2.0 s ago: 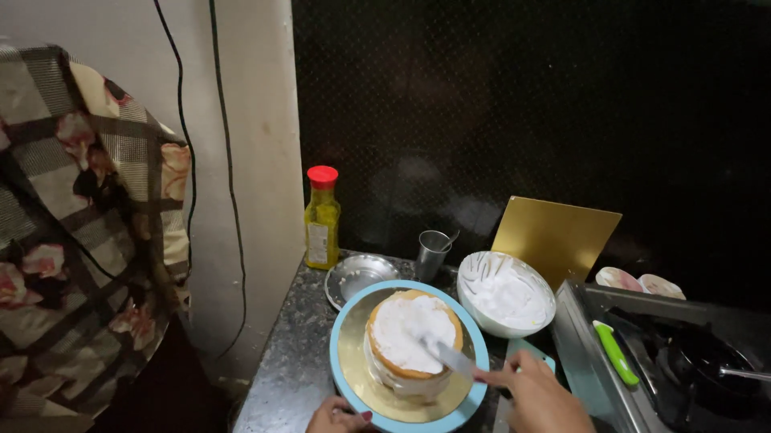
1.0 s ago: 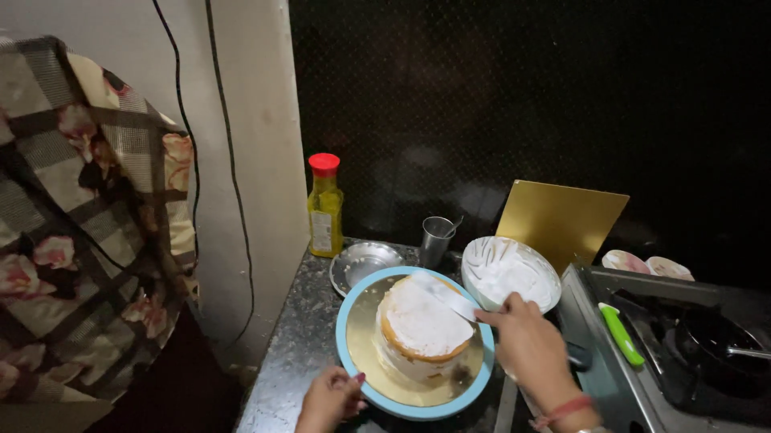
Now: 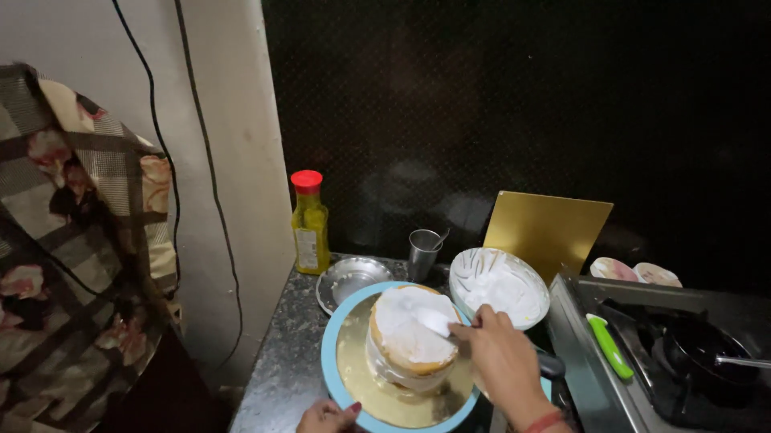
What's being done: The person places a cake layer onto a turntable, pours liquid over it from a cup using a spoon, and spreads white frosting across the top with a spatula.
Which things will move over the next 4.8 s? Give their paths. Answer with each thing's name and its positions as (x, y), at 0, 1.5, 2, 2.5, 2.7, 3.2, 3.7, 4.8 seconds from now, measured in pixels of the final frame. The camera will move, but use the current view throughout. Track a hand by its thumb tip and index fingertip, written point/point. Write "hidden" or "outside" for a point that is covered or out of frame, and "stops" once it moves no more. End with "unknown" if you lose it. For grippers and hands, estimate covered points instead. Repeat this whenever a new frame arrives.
metal icing spatula with black handle: (464, 333) (460, 322) (453, 330) (452, 352) (456, 321) (453, 318) (472, 360) (466, 377)
right hand: (482, 354)/(452, 329) (471, 339)/(448, 319) (469, 347)/(445, 328) (490, 384)/(447, 352) (468, 336)/(445, 316) (458, 330)/(442, 318) (517, 404)/(476, 368) (514, 408)/(474, 374)

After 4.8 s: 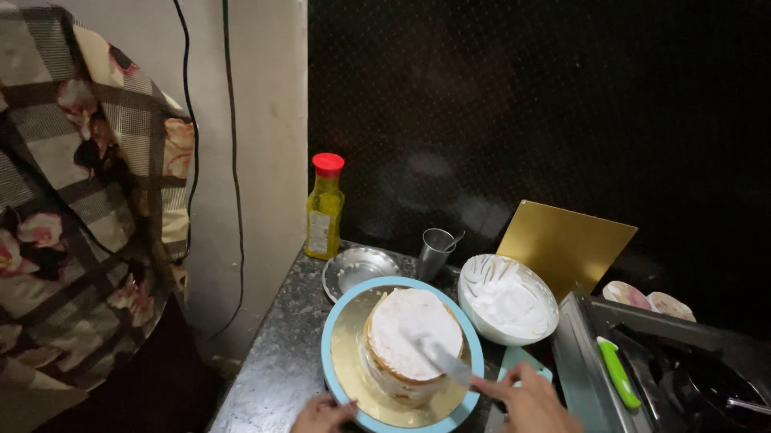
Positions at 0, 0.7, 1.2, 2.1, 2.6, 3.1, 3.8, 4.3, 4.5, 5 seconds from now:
metal icing spatula with black handle: (467, 376) (479, 344) (465, 376) (523, 276) (511, 284) (537, 289) (527, 328) (556, 307) (540, 305) (538, 306)
right hand: (515, 414)/(476, 374) (517, 398)/(470, 356) (492, 432)/(478, 380) (520, 273)/(528, 274) (510, 287)/(512, 287) (545, 293)/(536, 288) (527, 343)/(517, 325) (572, 313)/(548, 307) (539, 302)/(534, 298) (553, 306)/(538, 312)

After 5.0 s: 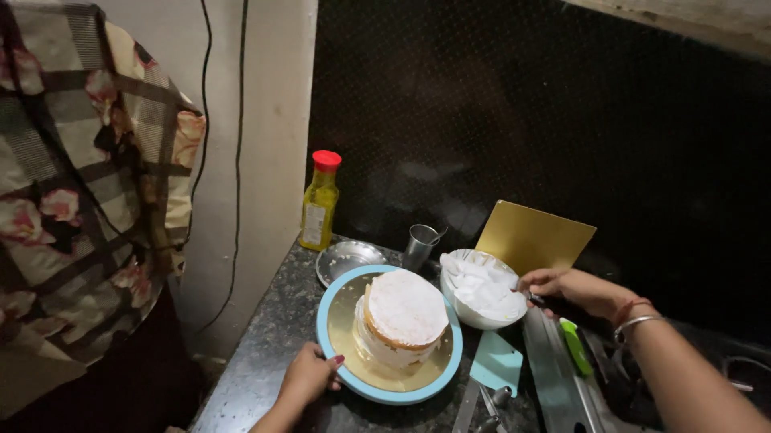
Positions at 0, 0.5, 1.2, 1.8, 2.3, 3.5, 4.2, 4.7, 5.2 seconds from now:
metal icing spatula with black handle: (518, 290) (450, 265) (361, 256) (358, 252) (358, 254) (478, 221) (504, 280) (517, 285) (475, 246)
round layer cake with white frosting: (402, 318) (400, 313) (392, 314) (392, 315) (392, 314) (396, 307) (378, 315) (380, 310) (393, 303)
left hand: (340, 355)/(328, 356) (343, 346)/(336, 353) (341, 341)/(336, 352) (338, 343)/(332, 356) (344, 354)/(334, 358) (348, 359)/(334, 353) (316, 353)/(303, 344) (320, 353)/(303, 345) (336, 346)/(327, 342)
right hand: (530, 290)/(518, 296) (472, 264)/(445, 268) (372, 277)/(383, 268) (363, 267)/(370, 256) (361, 271)/(373, 259) (493, 228)/(479, 226) (504, 276)/(505, 282) (524, 283)/(514, 284) (499, 250)/(467, 248)

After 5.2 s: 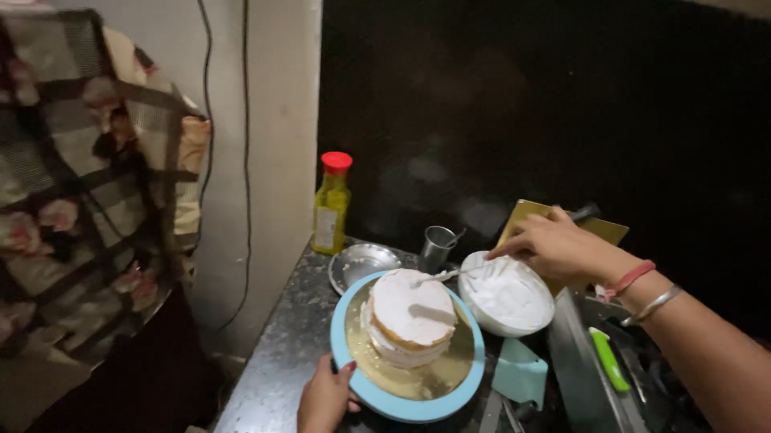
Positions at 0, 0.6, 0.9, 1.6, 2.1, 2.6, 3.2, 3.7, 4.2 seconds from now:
metal icing spatula with black handle: (496, 259) (360, 262) (369, 275) (513, 330) (518, 385) (563, 313) (557, 306) (538, 312) (541, 306)
right hand: (523, 263)/(488, 261) (374, 278)/(384, 266) (373, 289)/(386, 285) (504, 352)/(510, 331) (521, 422)/(520, 393) (594, 315)/(592, 327) (558, 298)/(561, 315) (540, 304)/(537, 313) (551, 306)/(539, 304)

